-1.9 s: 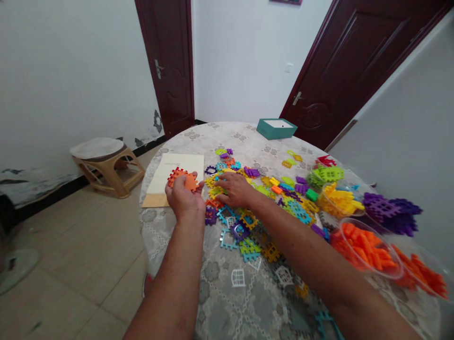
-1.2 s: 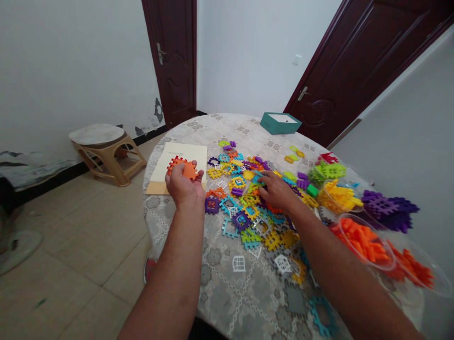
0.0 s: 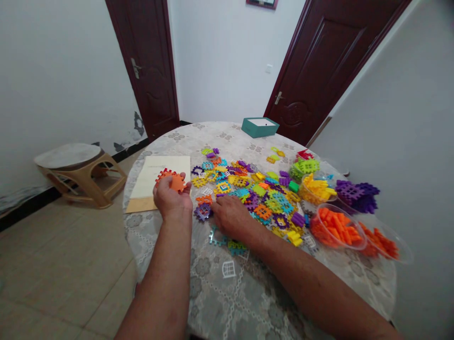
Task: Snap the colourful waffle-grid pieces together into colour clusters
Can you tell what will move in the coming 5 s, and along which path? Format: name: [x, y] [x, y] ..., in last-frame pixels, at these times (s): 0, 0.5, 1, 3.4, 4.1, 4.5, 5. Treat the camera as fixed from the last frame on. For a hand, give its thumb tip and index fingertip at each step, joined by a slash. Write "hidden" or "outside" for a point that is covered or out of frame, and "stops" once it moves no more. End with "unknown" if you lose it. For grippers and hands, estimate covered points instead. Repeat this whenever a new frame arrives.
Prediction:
stack of orange waffle pieces: [172, 181] [179, 181] [191, 181] [205, 185] [208, 184] [211, 181] [212, 181]
left hand: [173, 180]/[166, 177] [181, 179]/[174, 175] [194, 179]/[187, 175] [208, 180]/[203, 177] [211, 179]/[206, 177] [214, 177]/[210, 175] [215, 178]/[212, 174]
right hand: [215, 215]/[214, 213] [261, 232]/[256, 215] [259, 254]/[256, 225] [281, 251]/[284, 232] [272, 253]/[277, 234] stops

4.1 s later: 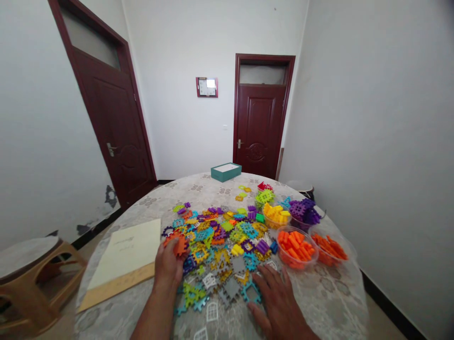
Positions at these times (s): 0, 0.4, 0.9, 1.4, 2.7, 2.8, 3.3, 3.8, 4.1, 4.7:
stack of orange waffle pieces: [177, 245] [178, 241] [179, 240] [183, 240] [182, 239] [183, 239] [184, 238] [188, 238] stops
left hand: [178, 239]/[174, 238] [180, 236]/[177, 235] [181, 236]/[179, 233] [184, 236]/[182, 233] [184, 236]/[181, 233] [184, 236]/[182, 233] [186, 235]/[184, 232] stops
right hand: [253, 302]/[251, 277] [255, 300]/[253, 279] [254, 303]/[252, 280] [253, 313]/[251, 280] [198, 315]/[199, 310] [198, 307]/[198, 305] [203, 299]/[203, 280] [227, 305]/[225, 269] [240, 256]/[244, 238] [225, 270]/[227, 250]

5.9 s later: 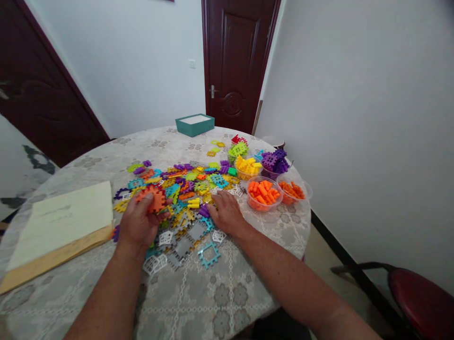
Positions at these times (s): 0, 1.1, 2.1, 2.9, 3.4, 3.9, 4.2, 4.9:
stack of orange waffle pieces: [152, 198] [202, 208] [197, 209] [195, 211] [197, 212] [194, 211] [194, 210] [201, 214]
red waffle pieces: hidden [207, 204] [206, 205] [208, 207] [213, 203] [208, 203] [209, 205] [215, 199]
left hand: [157, 196]/[155, 193] [211, 216]/[204, 192] [206, 215]/[203, 194] [206, 214]/[205, 197] [205, 213]/[205, 197] [204, 210]/[202, 197] [203, 209]/[203, 197] [203, 216]/[206, 199]
right hand: [209, 206]/[212, 196] [206, 216]/[204, 199] [210, 215]/[210, 210] [209, 219]/[207, 205] [212, 210]/[212, 199] [212, 209]/[210, 203] [208, 215]/[208, 206] [218, 197]/[214, 197]

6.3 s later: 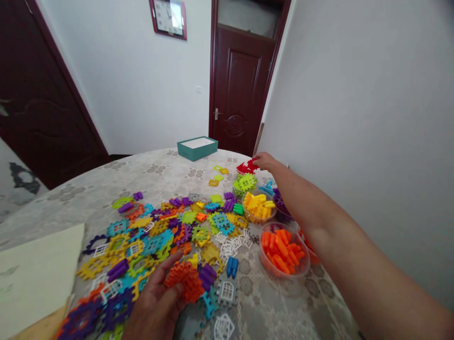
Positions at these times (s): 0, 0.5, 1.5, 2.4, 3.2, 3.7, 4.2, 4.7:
stack of orange waffle pieces: [184, 281] [186, 281] [128, 282] hidden [104, 303] stops
light blue waffle frame piece: hidden hidden hidden [196, 253] [177, 275] [174, 278] [177, 280] [175, 282]
light blue waffle grid piece: [223, 223] [223, 223] [223, 223] [223, 223] [223, 223] [223, 228] [232, 227] [175, 276]
left hand: [188, 280]/[180, 254] [184, 279]/[178, 253] [121, 277]/[120, 258] [141, 269]/[145, 255] [178, 278]/[176, 268] [176, 277]/[170, 276] [182, 279]/[183, 263] [167, 278]/[174, 263]
right hand: [252, 165]/[252, 163] [250, 158]/[245, 155] [232, 238]/[232, 227] [207, 257]/[203, 249] [229, 234]/[225, 219] [224, 236]/[224, 231] [229, 228]/[227, 225] [193, 276]/[189, 269]

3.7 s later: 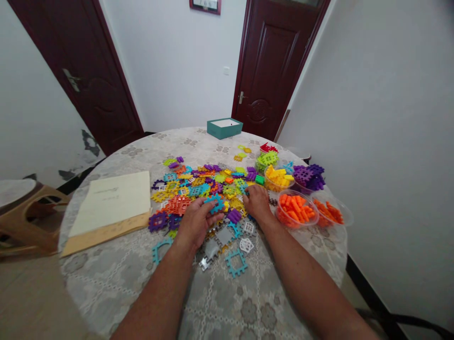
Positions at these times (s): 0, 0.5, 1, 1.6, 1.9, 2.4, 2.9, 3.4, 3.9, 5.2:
light blue waffle frame piece: [215, 204] [216, 207] [216, 206] [210, 202] [200, 197] [202, 197] [215, 207] hidden hidden hidden
light blue waffle grid piece: [245, 189] [254, 186] [216, 202] [210, 199] [200, 194] [202, 195] [215, 205] hidden hidden hidden
light blue waffle grid piece: hidden hidden [240, 181] [240, 181] [240, 181] [236, 185] [233, 210] [223, 219] [211, 206] [228, 213]
left hand: [217, 203]/[212, 203] [220, 206]/[219, 199] [211, 202]/[215, 196] [205, 199]/[207, 193] [198, 198]/[195, 190] [200, 199]/[198, 188] [214, 205]/[215, 194] [220, 215]/[224, 199] [212, 205]/[210, 189] [219, 213]/[223, 197]
right hand: [245, 195]/[245, 192] [252, 185]/[250, 185] [228, 204]/[225, 200] [246, 192]/[240, 184] [244, 190]/[247, 182] [244, 189]/[246, 179] [247, 201]/[244, 197] [239, 212]/[231, 210] [244, 220]/[239, 217] [246, 205]/[240, 190]

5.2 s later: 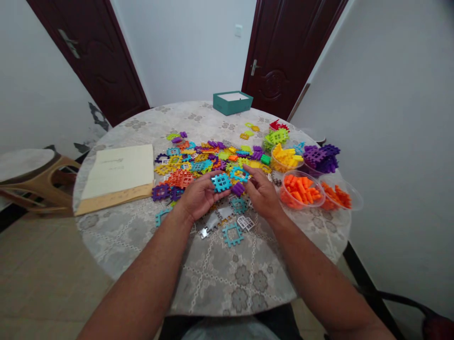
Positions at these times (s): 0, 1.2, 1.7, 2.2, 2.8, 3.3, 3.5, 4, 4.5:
light blue round-hole waffle piece: [239, 175] [233, 179] [242, 175] [245, 173] [215, 179] [170, 169] [172, 170] [182, 171] [205, 180]
light blue square waffle piece: [202, 166] [202, 166] [202, 166] [202, 166] [202, 166] [202, 166] [199, 166] [223, 170] [235, 169]
left hand: [218, 188]/[223, 172] [227, 186]/[224, 170] [227, 188]/[224, 173] [224, 180]/[222, 172] [216, 180]/[213, 169] [162, 167]/[160, 163] [163, 167]/[163, 163] [173, 166]/[174, 161] [204, 169]/[207, 168]
right hand: [247, 182]/[242, 166] [232, 186]/[235, 171] [245, 176]/[247, 167] [247, 175]/[250, 165] [227, 194]/[222, 178] [204, 172]/[198, 166] [199, 172]/[199, 166] [220, 176]/[216, 162] [238, 166]/[235, 162]

